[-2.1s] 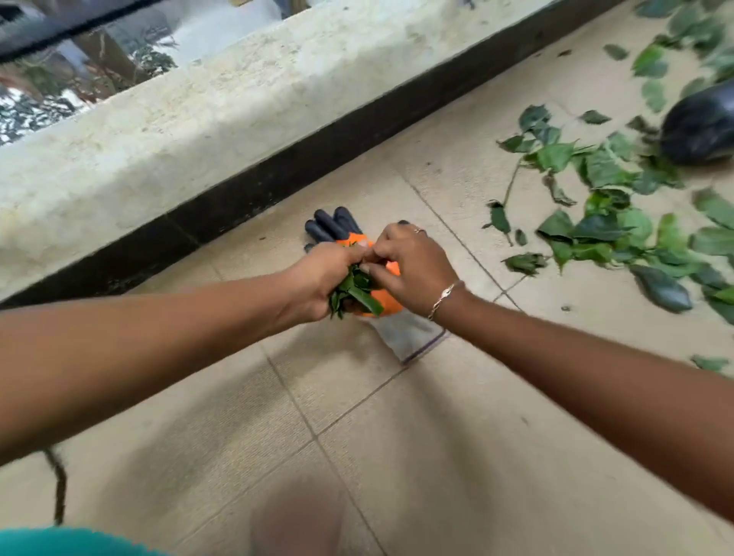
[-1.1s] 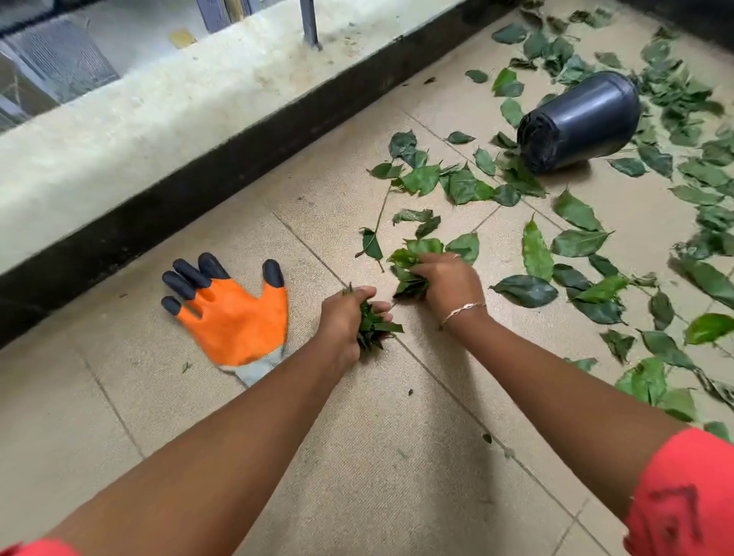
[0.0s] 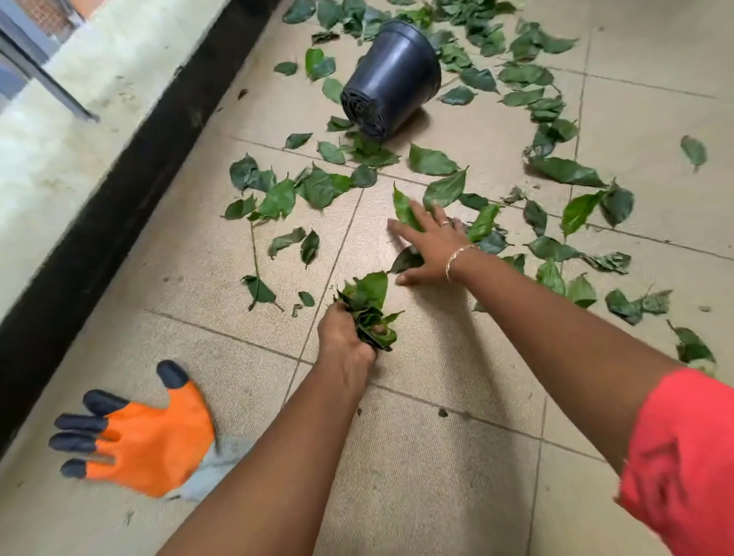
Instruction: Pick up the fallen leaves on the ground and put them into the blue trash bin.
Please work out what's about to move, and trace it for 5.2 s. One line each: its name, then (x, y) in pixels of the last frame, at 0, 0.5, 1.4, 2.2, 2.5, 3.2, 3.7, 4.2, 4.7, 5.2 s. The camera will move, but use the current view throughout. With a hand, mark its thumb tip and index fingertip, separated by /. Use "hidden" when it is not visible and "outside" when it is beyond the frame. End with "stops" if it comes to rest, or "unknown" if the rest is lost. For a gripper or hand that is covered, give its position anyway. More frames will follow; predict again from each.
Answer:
bunch of green leaves: (368, 310) (372, 312) (246, 337) (295, 322) (308, 336) (502, 401) (592, 523) outside (601, 541) outside
left hand: (352, 305)/(358, 299) (362, 265)/(387, 275) (216, 319)/(237, 316) (296, 294)/(286, 297) (310, 314)/(314, 306) (510, 354)/(531, 376) (614, 477)/(614, 502) (668, 534)/outside (626, 516)/(639, 512) outside
right hand: (397, 277)/(390, 216) (387, 292)/(372, 285) (297, 292)/(292, 298) (333, 314)/(320, 276) (377, 333)/(367, 335) (550, 386)/(540, 363) outside/(621, 548) outside outside outside

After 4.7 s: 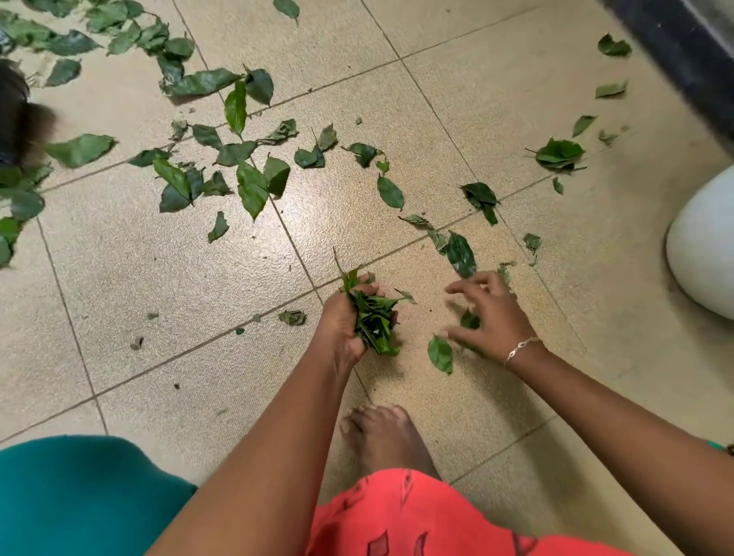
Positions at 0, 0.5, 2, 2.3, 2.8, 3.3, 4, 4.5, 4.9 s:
bunch of green leaves: (374, 316) (382, 336) (332, 310) (372, 305) (410, 300) (403, 302) (431, 300) (429, 284) (406, 259)
left hand: (378, 290)/(378, 281) (392, 297)/(406, 306) (340, 278)/(330, 284) (376, 269)/(376, 276) (419, 269)/(430, 273) (412, 273)/(414, 272) (441, 274)/(446, 278) (442, 258)/(450, 259) (412, 228)/(421, 230)
right hand: (441, 330)/(445, 290) (399, 313)/(395, 308) (440, 257)/(411, 240) (433, 262)/(428, 255) (430, 275)/(420, 273) (470, 301)/(431, 257) (468, 267)/(466, 238) (502, 254)/(502, 248) (458, 219)/(452, 200)

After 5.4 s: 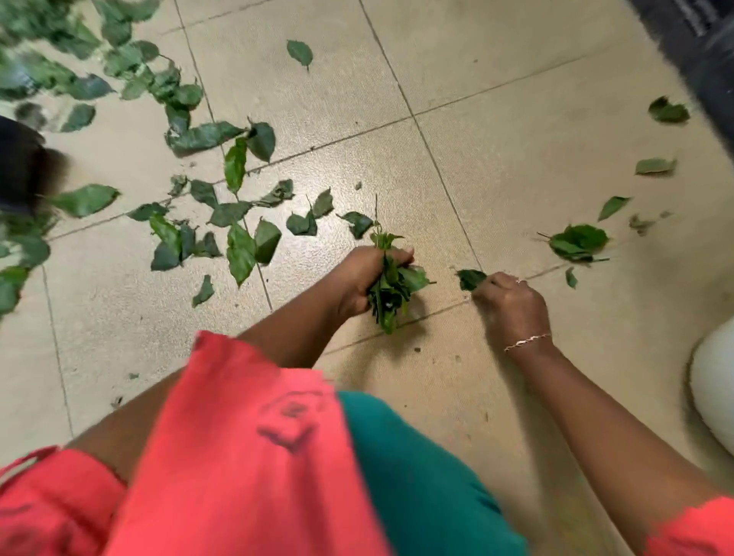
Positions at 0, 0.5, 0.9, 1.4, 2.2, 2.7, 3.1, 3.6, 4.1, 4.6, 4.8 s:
bunch of green leaves: (391, 287) (426, 276) (443, 270) (470, 270) (457, 264) (447, 261) (362, 240) (414, 295) (362, 154) hidden outside
small cluster of green leaves: (578, 243) (578, 243) (564, 246) (572, 262) (568, 267) (591, 271) (592, 250) (538, 293) (582, 129) hidden hidden
left hand: (413, 255)/(413, 263) (442, 238)/(452, 242) (454, 231)/(458, 236) (488, 227)/(485, 235) (482, 228)/(472, 234) (464, 218)/(459, 224) (373, 176)/(369, 185) (430, 236)/(424, 247) outside unknown
right hand: (484, 314)/(477, 305) (449, 251)/(437, 236) (528, 237)/(540, 214) (590, 262)/(578, 241) (550, 274)/(562, 232) (589, 272)/(591, 239) (597, 240)/(580, 221) (533, 295)/(531, 285) (552, 76)/(577, 60) unknown

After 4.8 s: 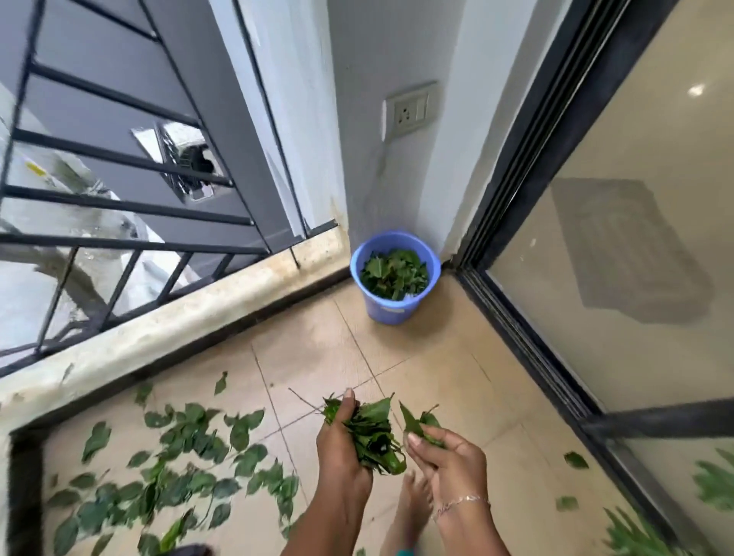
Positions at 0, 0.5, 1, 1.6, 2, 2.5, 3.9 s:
bunch of green leaves: (370, 433) (391, 300) (395, 266) stops
small cluster of green leaves: (420, 426) (415, 279) (412, 253) hidden hidden hidden hidden
left hand: (355, 391)/(364, 403) (375, 273)/(387, 276) (389, 238)/(393, 251) (385, 254)/(371, 249) (373, 254)/(359, 260) (279, 373)/(263, 369) outside
right hand: (406, 444)/(412, 428) (404, 291)/(410, 276) (406, 263)/(404, 249) (417, 263)/(412, 256) (423, 271)/(413, 261) (405, 349)/(387, 330) outside

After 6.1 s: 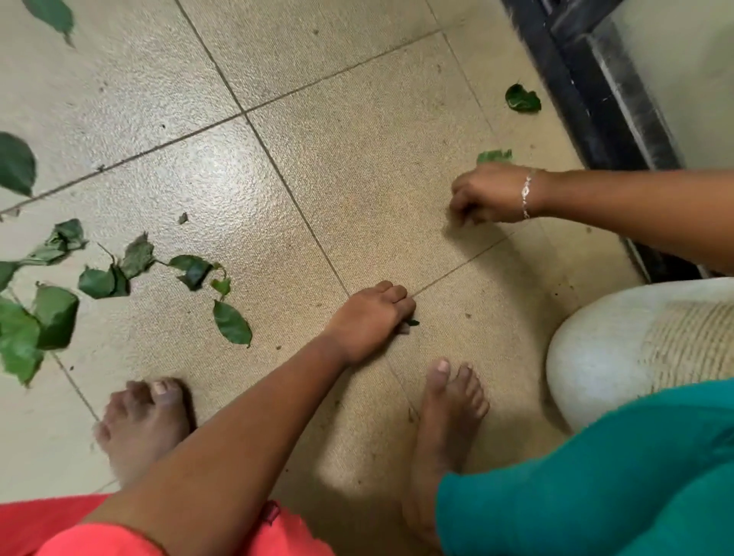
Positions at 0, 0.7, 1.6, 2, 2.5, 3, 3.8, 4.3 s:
second bunch of green leaves: hidden (482, 162) (354, 82) outside outside (58, 288) outside outside
left hand: (414, 320)/(407, 306) (441, 201)/(448, 201) (339, 131)/(360, 119) outside outside/(18, 263) (51, 236)/(93, 268) outside outside
right hand: (467, 217)/(458, 221) (489, 171)/(476, 161) (349, 92)/(341, 78) outside (238, 335)/(146, 266) (145, 246)/(126, 252) outside outside

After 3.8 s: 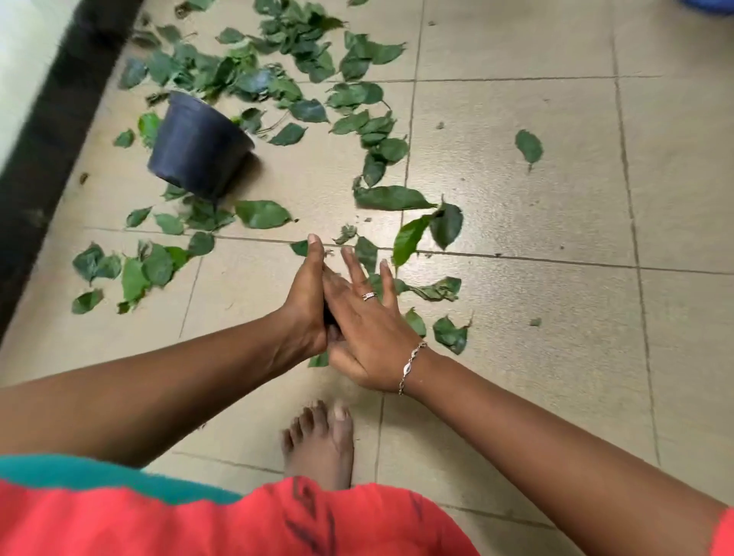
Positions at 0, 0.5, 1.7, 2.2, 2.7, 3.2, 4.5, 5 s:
second bunch of green leaves: (329, 313) (355, 253) (365, 285) (371, 294) (351, 245) (332, 252) (308, 268) (253, 280)
left hand: (317, 236)/(368, 271) (357, 239)/(363, 238) (375, 240)/(373, 265) (384, 271)/(397, 275) (358, 196)/(367, 215) (345, 218)/(349, 229) (292, 207)/(336, 228) (253, 251)/(256, 254)
right hand: (326, 338)/(318, 264) (383, 307)/(396, 226) (415, 292)/(409, 252) (443, 310)/(435, 300) (360, 229)/(346, 231) (323, 238)/(306, 191) (302, 245)/(296, 233) (292, 298)/(285, 259)

